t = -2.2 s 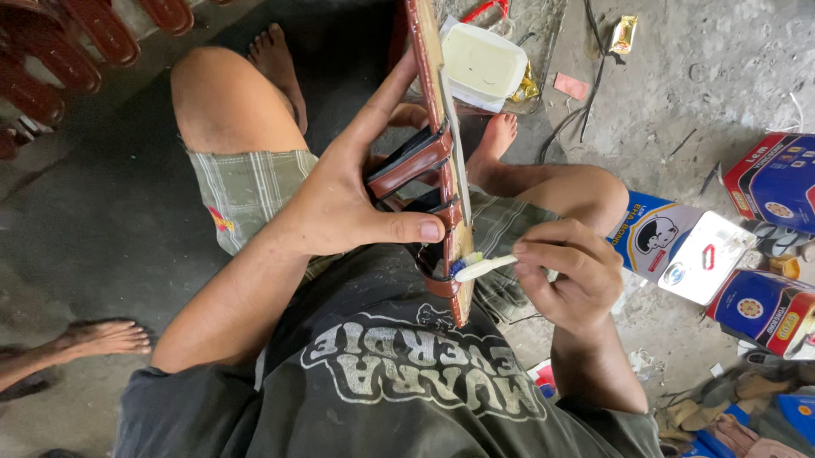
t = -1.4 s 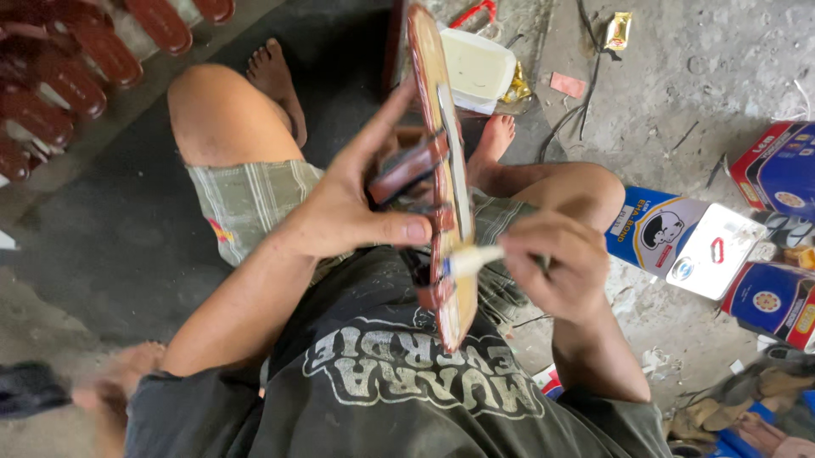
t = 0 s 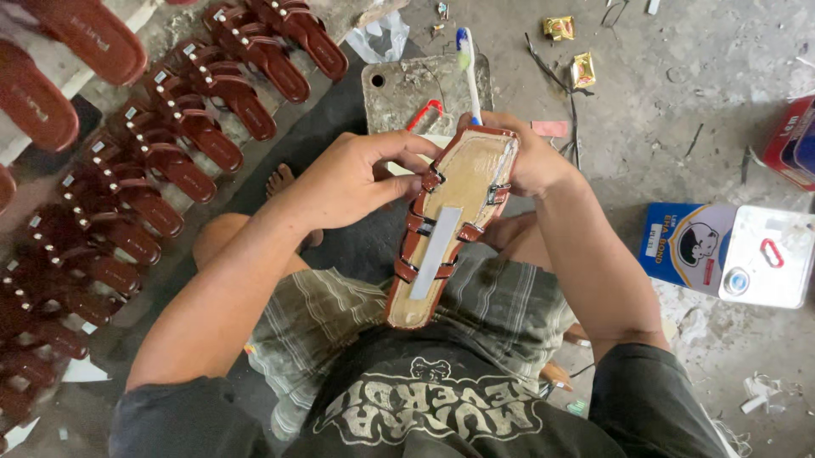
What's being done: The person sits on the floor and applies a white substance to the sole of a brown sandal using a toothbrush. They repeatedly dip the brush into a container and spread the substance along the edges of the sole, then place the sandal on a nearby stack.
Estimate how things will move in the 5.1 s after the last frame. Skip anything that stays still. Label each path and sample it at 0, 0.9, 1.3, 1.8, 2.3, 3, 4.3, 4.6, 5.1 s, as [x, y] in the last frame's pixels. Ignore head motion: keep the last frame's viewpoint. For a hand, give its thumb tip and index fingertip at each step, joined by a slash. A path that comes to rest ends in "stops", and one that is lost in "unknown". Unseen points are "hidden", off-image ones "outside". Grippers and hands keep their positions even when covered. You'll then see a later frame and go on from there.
white and blue toothbrush: [472, 87] [620, 111] [618, 124] [610, 108] [597, 84] [435, 171] [477, 193] [433, 275] [443, 278]
brown strapped sandal: [448, 226] outside outside outside outside hidden hidden hidden hidden
brown strapped sandal: [301, 31] [301, 31] [301, 31] [301, 31] [301, 31] [377, 156] [364, 229] [390, 230] [393, 231]
left hand: [416, 186]/[441, 151] outside [287, 16]/[280, 10] [293, 37]/[284, 31] [309, 55]/[280, 2] [360, 164]/[323, 103] [384, 274]/[331, 225] [400, 294]/[376, 275] [400, 302]/[393, 300]
right hand: [467, 161]/[462, 143] [566, 131]/[583, 133] [575, 135]/[594, 142] [564, 126]/[583, 124] [545, 110]/[563, 107] [407, 198]/[416, 180] [489, 207]/[492, 198] [447, 291]/[448, 279] [451, 287]/[453, 278]

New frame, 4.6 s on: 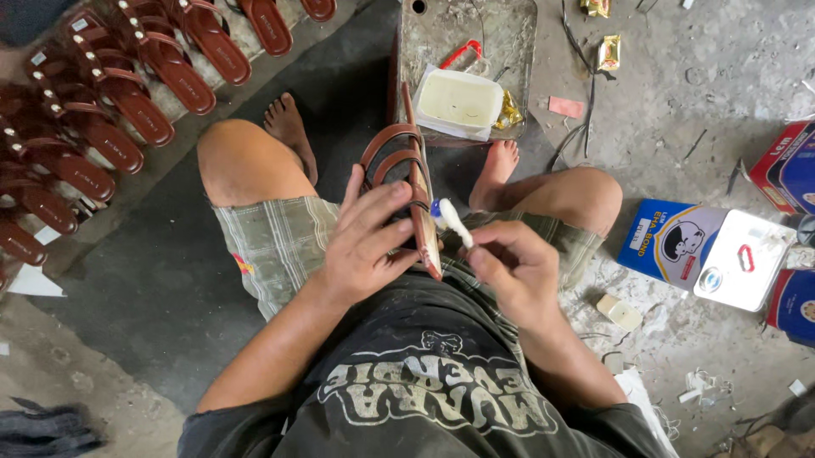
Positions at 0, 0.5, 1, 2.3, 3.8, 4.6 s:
white and blue toothbrush: [463, 234] [477, 237] [474, 249] [485, 258] [508, 266] [500, 123]
brown strapped sandal: [414, 184] [420, 183] [426, 190] [448, 236] [462, 265] [401, 251]
left hand: [423, 251]/[411, 221] [427, 257]/[429, 249] [435, 260]/[432, 243] [450, 308]/[434, 213] [434, 325]/[428, 178] [349, 180]/[415, 190]
right hand: [477, 253]/[478, 240] [484, 248]/[490, 237] [481, 261]/[486, 252] [491, 264]/[499, 254] [524, 246]/[532, 239] [510, 135]/[515, 128]

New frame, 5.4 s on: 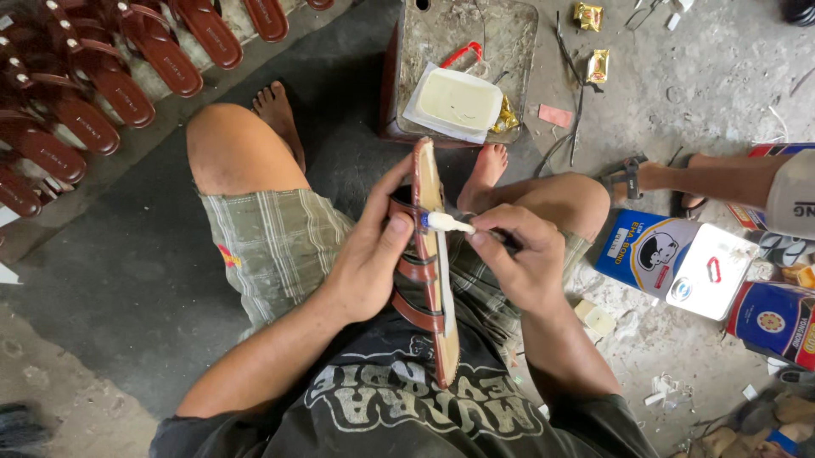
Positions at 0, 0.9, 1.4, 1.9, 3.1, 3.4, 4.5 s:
white and blue toothbrush: [465, 228] [473, 244] [484, 225] [476, 245] [481, 118] [500, 147] [474, 252]
brown strapped sandal: [430, 261] [422, 264] [423, 270] [421, 262] [402, 274] [399, 240] [422, 257]
left hand: [402, 219]/[408, 159] [396, 221]/[397, 155] [409, 230]/[411, 163] [398, 224]/[405, 155] [369, 238]/[388, 170] [368, 210]/[368, 150] [409, 242]/[393, 162]
right hand: [477, 232]/[481, 222] [485, 243]/[492, 235] [495, 228]/[503, 221] [486, 246]/[495, 239] [490, 121]/[496, 118] [511, 156]/[516, 149] [492, 252]/[497, 243]

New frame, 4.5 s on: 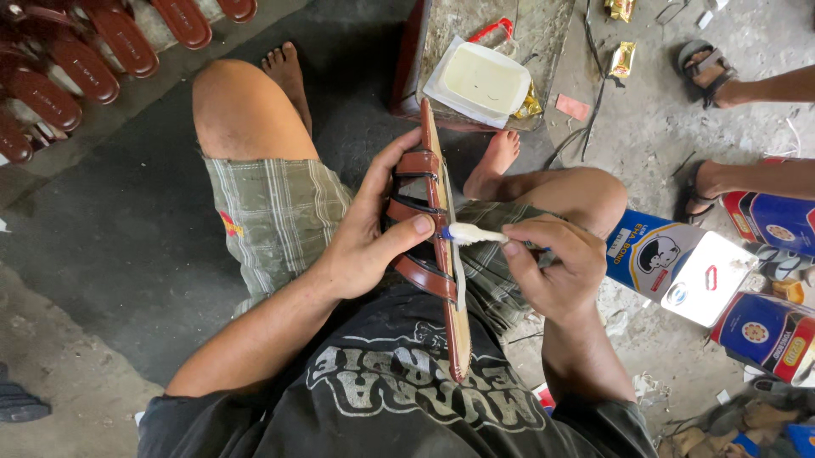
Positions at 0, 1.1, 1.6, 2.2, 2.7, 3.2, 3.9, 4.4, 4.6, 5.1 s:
white and blue toothbrush: [490, 237] [493, 270] [528, 251] [509, 193] [519, 109] [513, 175] [494, 216] [497, 231] [498, 221] [498, 230]
brown strapped sandal: [439, 238] [426, 215] [402, 156] [430, 109] [391, 151] [408, 149] [420, 161] [417, 158] [430, 165] [424, 155]
left hand: [429, 221]/[416, 136] [414, 229]/[391, 128] [364, 170]/[338, 52] [396, 183]/[420, 112] [370, 173]/[390, 151] [388, 184]/[413, 179] [414, 211]/[428, 202] [418, 215]/[432, 209] [428, 229]/[441, 222] [417, 210]/[435, 203]
right hand: [509, 238]/[515, 229] [508, 261]/[510, 246] [488, 271]/[473, 247] [466, 229]/[452, 217] [528, 119]/[529, 108] [523, 182]/[521, 171] [507, 220]/[511, 213] [513, 232]/[516, 222] [517, 225]/[520, 217] [512, 233]/[517, 228]

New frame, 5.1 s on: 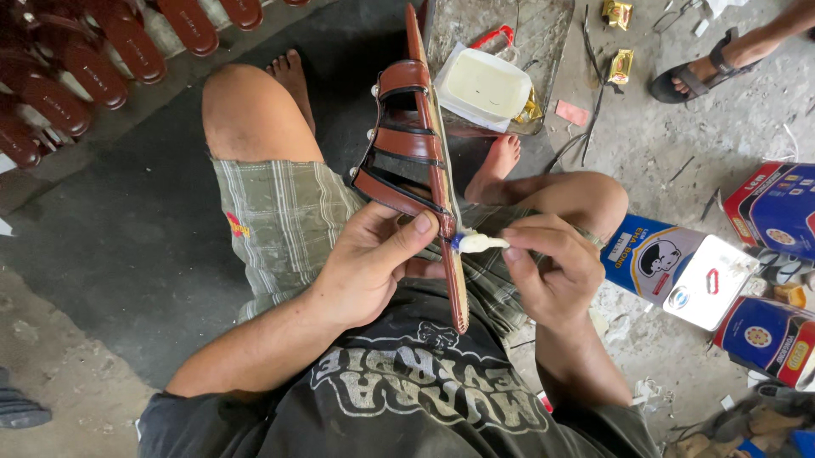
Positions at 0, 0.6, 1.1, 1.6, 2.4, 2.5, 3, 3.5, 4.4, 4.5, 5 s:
white and blue toothbrush: [497, 243] [524, 261] [532, 217] [539, 179] [540, 146] [538, 138] [500, 208] [468, 242] [493, 236] [495, 218] [520, 199]
brown strapped sandal: [428, 168] [408, 149] [455, 146] [439, 168] [412, 173] [413, 172] [429, 175] [435, 176] [456, 210] [460, 211] [474, 207]
left hand: [420, 220]/[437, 215] [413, 167]/[433, 170] [441, 200]/[426, 155] [440, 201]/[422, 160] [417, 202]/[397, 154] [416, 197]/[395, 152] [428, 206]/[405, 196] [427, 202]/[424, 201] [452, 239]/[445, 186] [452, 241]/[452, 182] [461, 242]/[466, 144]
right hand: [510, 246]/[516, 241] [479, 226]/[499, 224] [496, 138]/[496, 122] [550, 173]/[557, 150] [554, 156]/[551, 143] [553, 145]/[553, 135] [519, 230]/[516, 214] [481, 251]/[486, 242] [502, 239]/[511, 231] [507, 228]/[514, 219] [529, 209]/[536, 203]

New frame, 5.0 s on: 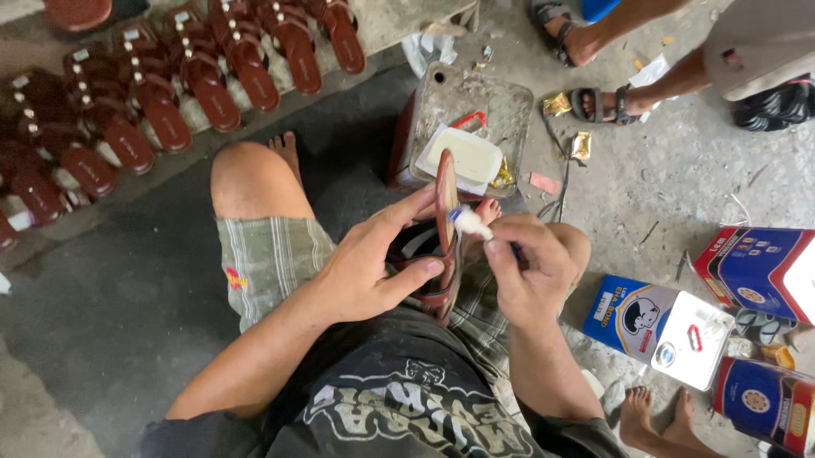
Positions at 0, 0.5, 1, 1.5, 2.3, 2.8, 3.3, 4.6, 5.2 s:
white and blue toothbrush: [483, 230] [485, 207] [491, 235] [485, 206] [509, 187] [469, 245] [470, 263] [469, 286] [476, 287]
brown strapped sandal: [442, 235] [431, 256] [422, 268] [418, 267] [397, 248] [427, 263] [423, 261] [417, 231] [419, 228]
left hand: [434, 266]/[431, 185] [427, 254]/[440, 166] [428, 256]/[441, 167] [408, 239]/[423, 160] [378, 218]/[389, 221] [417, 247]/[426, 241] [413, 243]/[422, 237] [407, 241]/[409, 228] [412, 254]/[413, 238]
right hand: [491, 238]/[495, 232] [498, 217]/[503, 211] [508, 230]/[514, 227] [495, 215]/[502, 209] [510, 197]/[512, 187] [480, 255]/[483, 246] [478, 266]/[484, 256] [478, 285]/[485, 277] [487, 282]/[495, 274]

